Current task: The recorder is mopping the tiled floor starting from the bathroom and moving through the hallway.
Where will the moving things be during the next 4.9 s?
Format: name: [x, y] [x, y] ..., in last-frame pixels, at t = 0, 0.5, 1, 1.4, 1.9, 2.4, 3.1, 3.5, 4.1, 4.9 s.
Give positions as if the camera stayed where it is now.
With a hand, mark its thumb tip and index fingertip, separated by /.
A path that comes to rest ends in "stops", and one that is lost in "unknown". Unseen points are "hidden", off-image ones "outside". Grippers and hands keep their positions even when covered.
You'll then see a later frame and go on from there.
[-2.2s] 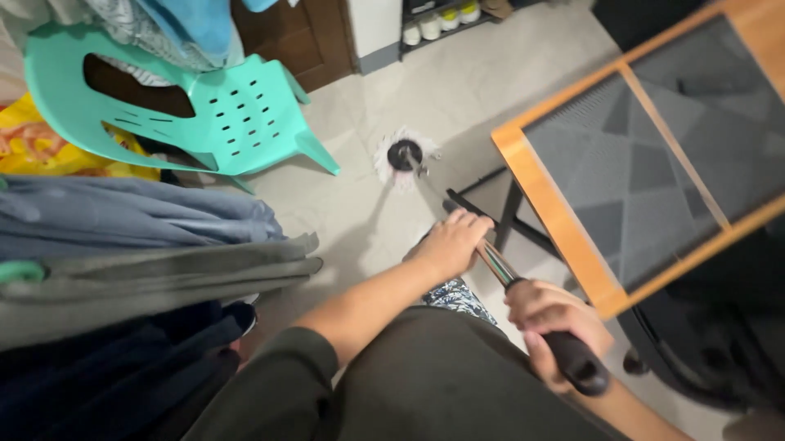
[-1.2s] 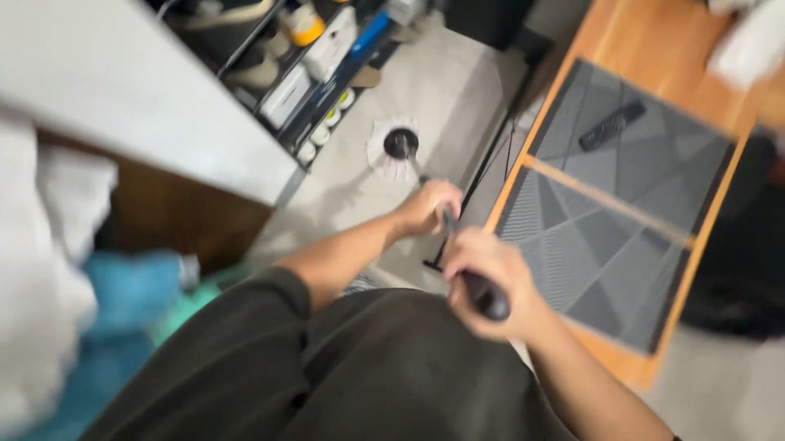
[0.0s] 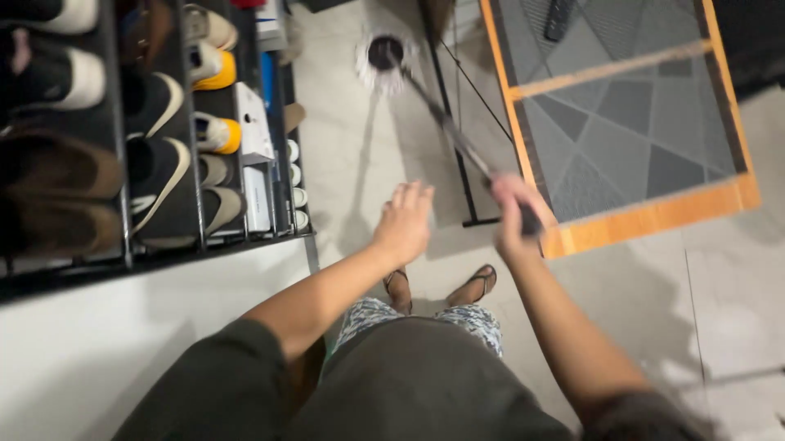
spin mop with metal handle: [451, 132] [481, 219] [483, 264] [365, 128] [496, 295] [419, 198] [481, 275] [516, 323] [451, 141] outside
left hand: [423, 226]/[430, 188] [516, 285]/[526, 267] [521, 322]/[537, 318] [409, 244]/[392, 204] [529, 355]/[556, 355] [448, 237]/[447, 200] [490, 293]/[506, 274] [532, 370]/[553, 377] [420, 263]/[429, 224] outside
right hand: [510, 196]/[502, 196] [593, 356]/[584, 338] [587, 422]/[584, 412] [412, 202]/[408, 187] outside [520, 287]/[526, 292] outside/[616, 429] unknown

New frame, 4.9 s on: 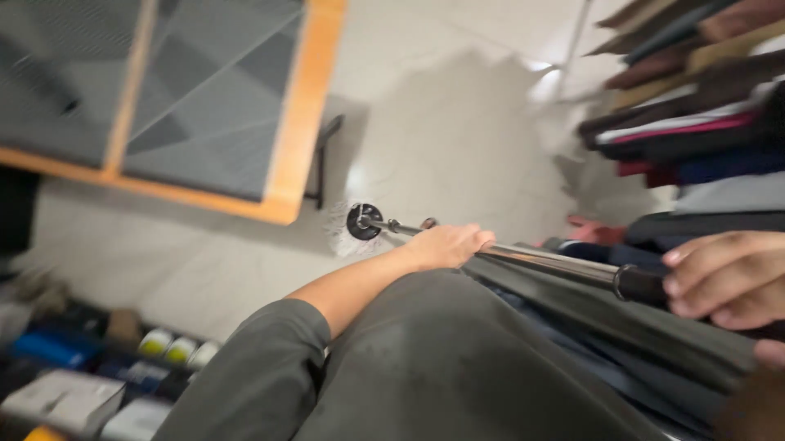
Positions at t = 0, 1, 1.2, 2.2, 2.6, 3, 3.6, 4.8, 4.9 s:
spin mop with metal handle: [488, 249] outside outside outside outside outside outside outside outside
left hand: [472, 249]/[489, 239] [490, 3]/outside outside outside outside outside outside outside outside
right hand: [737, 343]/[719, 318] outside outside outside outside unknown

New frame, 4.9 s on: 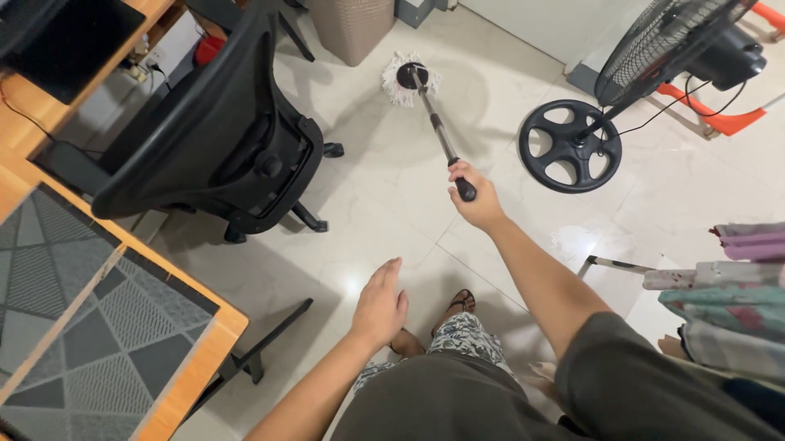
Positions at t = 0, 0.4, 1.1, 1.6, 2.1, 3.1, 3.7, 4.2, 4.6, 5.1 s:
spin mop with metal handle: [438, 126] [485, 216] [518, 100] [532, 31] [625, 74] [542, 21] [544, 25] [519, 112] outside outside
left hand: [403, 293]/[396, 258] [467, 277]/[475, 235] [470, 218]/[467, 180] [513, 168]/[509, 139] [631, 147]/[645, 119] [526, 91]/[537, 88] [526, 89]/[550, 77] [530, 146]/[561, 141] [469, 41]/[484, 11] [471, 47]/[482, 25]
right hand: [454, 190]/[455, 182] [517, 312]/[513, 297] [538, 157]/[541, 164] [550, 110]/[547, 96] [724, 93]/[730, 90] [568, 0]/[569, 0] [544, 61]/[544, 58] unknown

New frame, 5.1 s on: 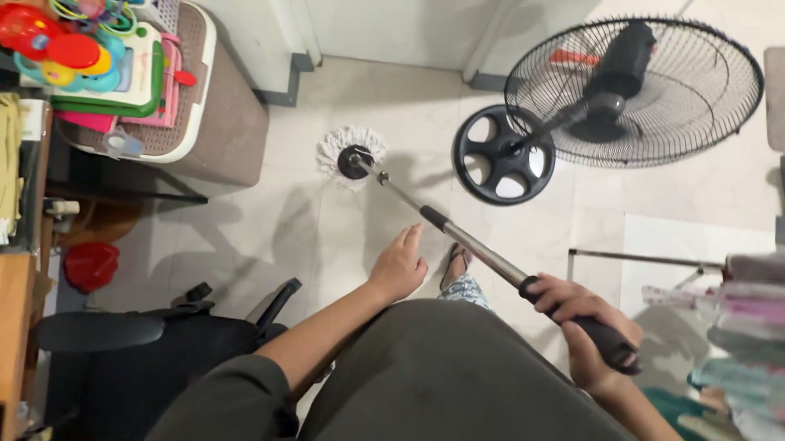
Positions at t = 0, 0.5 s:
spin mop with metal handle: [439, 222] [424, 98]
left hand: [422, 259]/[418, 222] [455, 202]/[436, 172]
right hand: [567, 315]/[558, 314] [507, 152]/[504, 150]

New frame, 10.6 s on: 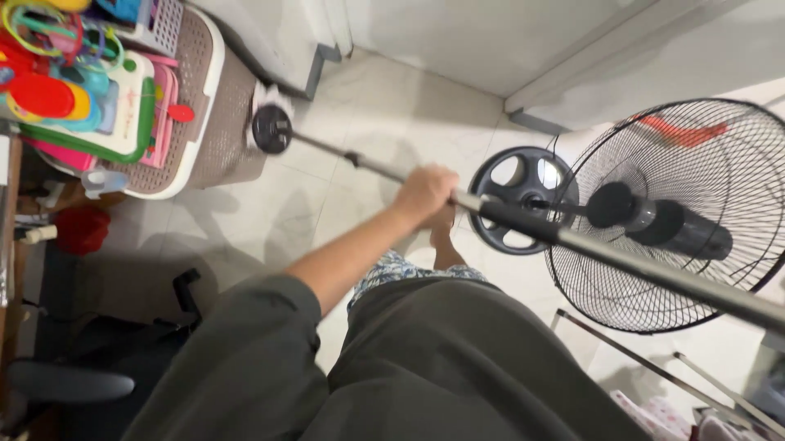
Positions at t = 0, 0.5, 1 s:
spin mop with metal handle: [491, 208] [524, 273] [529, 206]
left hand: [453, 194]/[446, 192] [483, 238]/[486, 236] [501, 206]/[506, 190]

